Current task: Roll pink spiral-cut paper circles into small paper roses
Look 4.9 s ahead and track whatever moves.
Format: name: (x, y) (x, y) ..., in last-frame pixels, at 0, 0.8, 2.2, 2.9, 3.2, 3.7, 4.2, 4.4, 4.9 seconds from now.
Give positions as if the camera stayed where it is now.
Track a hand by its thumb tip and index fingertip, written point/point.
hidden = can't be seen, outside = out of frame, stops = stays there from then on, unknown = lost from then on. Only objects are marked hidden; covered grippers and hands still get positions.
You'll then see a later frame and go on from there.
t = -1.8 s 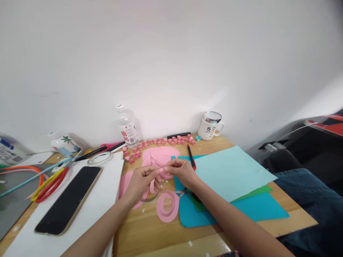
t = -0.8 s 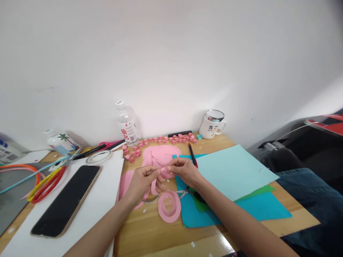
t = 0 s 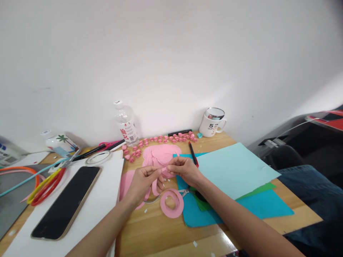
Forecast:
pink spiral-cut paper strip: (165, 193) (166, 190) (165, 192) (165, 190) (165, 186) (166, 181) (162, 171) stops
right hand: (169, 169)/(170, 165) (169, 168)/(170, 164) (171, 164)/(171, 162) stops

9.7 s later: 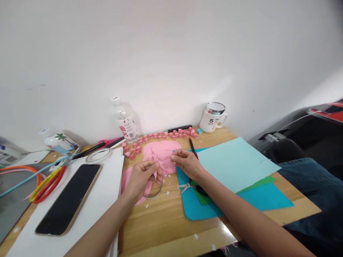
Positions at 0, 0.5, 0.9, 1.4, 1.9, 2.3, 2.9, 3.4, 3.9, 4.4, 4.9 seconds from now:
left hand: (161, 164)/(161, 173) (159, 163)/(161, 172) (160, 164)/(162, 173) (160, 163)/(161, 172) (160, 164)/(162, 172) (162, 167)/(163, 170) (162, 165)/(164, 166) (162, 165)/(164, 165) (161, 165)/(163, 168) (162, 166)/(164, 167) (162, 166)/(165, 164)

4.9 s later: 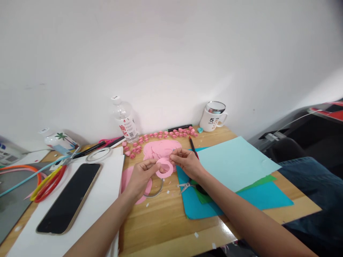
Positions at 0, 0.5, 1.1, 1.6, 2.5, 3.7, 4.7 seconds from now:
pink spiral-cut paper strip: (165, 165) (165, 165) (165, 166) (165, 167) (166, 169) (168, 171) (170, 168)
right hand: (172, 157)/(173, 155) (172, 158)/(172, 156) (172, 158)/(171, 154) (171, 158)/(170, 156) (170, 161)/(170, 159) (169, 165)/(169, 161) (170, 163)/(166, 160)

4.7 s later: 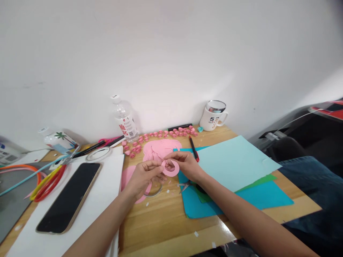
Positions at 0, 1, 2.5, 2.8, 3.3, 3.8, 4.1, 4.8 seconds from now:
pink spiral-cut paper strip: (169, 167) (170, 174) (165, 166) (164, 171) (161, 166) (163, 165) stops
left hand: (165, 168)/(165, 168) (166, 169)/(164, 172) (169, 174)/(164, 164) (170, 176)/(168, 172) (162, 165)/(158, 169) (162, 164)/(159, 168) (161, 164)/(159, 166) (159, 163)/(158, 160)
right hand: (170, 162)/(166, 159) (167, 176)/(167, 170) (168, 166)/(170, 157) (165, 171)/(167, 160) (163, 173)/(164, 171) (160, 174)/(159, 174) (162, 171)/(160, 175) (167, 170)/(165, 170)

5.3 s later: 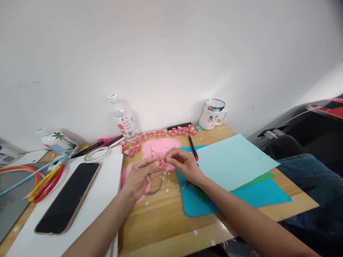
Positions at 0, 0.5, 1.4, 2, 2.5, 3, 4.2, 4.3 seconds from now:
left hand: (159, 164)/(160, 160) (164, 167)/(164, 166) (163, 166)/(162, 164) (163, 171)/(163, 169) (164, 169)/(161, 161) (161, 166)/(159, 158) (164, 165)/(161, 159) (164, 166)/(163, 162)
right hand: (168, 160)/(168, 161) (165, 163)/(164, 164) (164, 165)/(163, 166) (166, 168)/(163, 171) (166, 166)/(164, 169) (164, 166)/(162, 169) (165, 163)/(165, 165) (165, 164)/(164, 166)

